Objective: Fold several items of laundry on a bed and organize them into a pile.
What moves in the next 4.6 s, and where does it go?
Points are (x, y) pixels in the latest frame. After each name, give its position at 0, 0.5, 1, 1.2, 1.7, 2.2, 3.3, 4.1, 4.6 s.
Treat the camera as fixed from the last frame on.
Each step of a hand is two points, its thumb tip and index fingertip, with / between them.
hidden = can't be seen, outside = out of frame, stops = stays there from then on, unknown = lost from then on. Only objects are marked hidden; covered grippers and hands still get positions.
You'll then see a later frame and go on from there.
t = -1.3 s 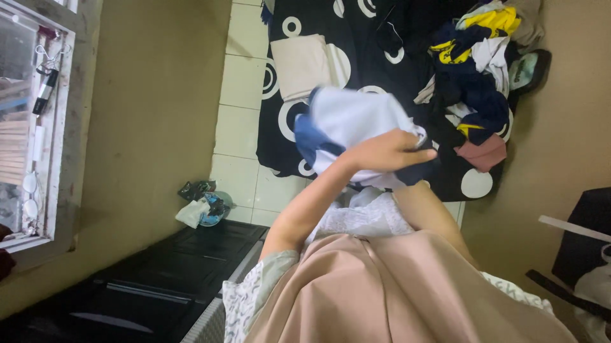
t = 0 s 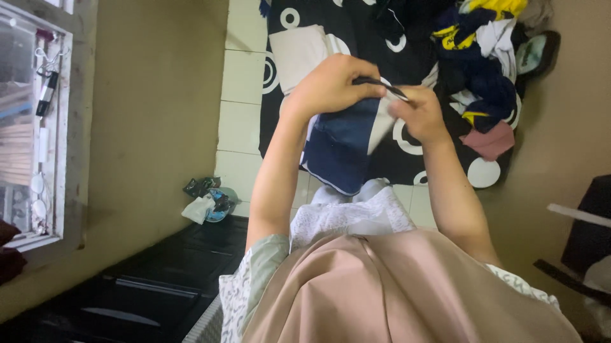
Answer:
white and navy sports jersey: (346, 138) (369, 129) (377, 89) (374, 92) (371, 116) (367, 113) (423, 134) (404, 107) (396, 120)
left hand: (379, 94)/(376, 80) (323, 69)/(312, 89) (342, 94)/(342, 67) (338, 80)/(324, 69) (316, 83)/(318, 70) (310, 92)/(303, 81) (396, 110)/(402, 102) (330, 98)/(331, 87) (338, 63)/(338, 55)
right hand: (390, 108)/(382, 106) (412, 74)/(426, 86) (440, 59)/(446, 61) (430, 88)/(442, 82) (442, 92)/(450, 92) (447, 87)/(448, 82) (443, 111)/(449, 103) (477, 113)/(489, 113) (486, 111)/(495, 102)

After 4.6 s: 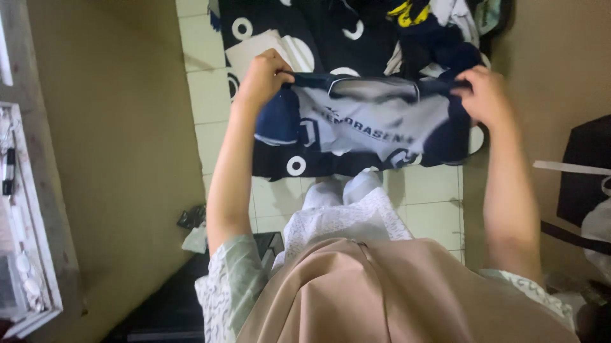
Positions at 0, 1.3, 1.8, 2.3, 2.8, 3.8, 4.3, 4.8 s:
white and navy sports jersey: (365, 120) (322, 108) (332, 126) (337, 129) (339, 135) (349, 139) (355, 141) (364, 139)
left hand: (292, 78)/(291, 70) (269, 137)/(254, 131) (293, 158)/(278, 167) (310, 174)/(309, 176) (297, 191)/(301, 192) (316, 204)/(317, 204) (310, 199)/(319, 194) (327, 203)/(325, 208)
right hand: (453, 91)/(459, 80) (321, 167)/(314, 154) (390, 107)/(406, 101) (399, 112)/(406, 110) (408, 125)/(407, 119) (417, 118)/(418, 116) (421, 114)/(423, 112) (421, 114)/(428, 109)

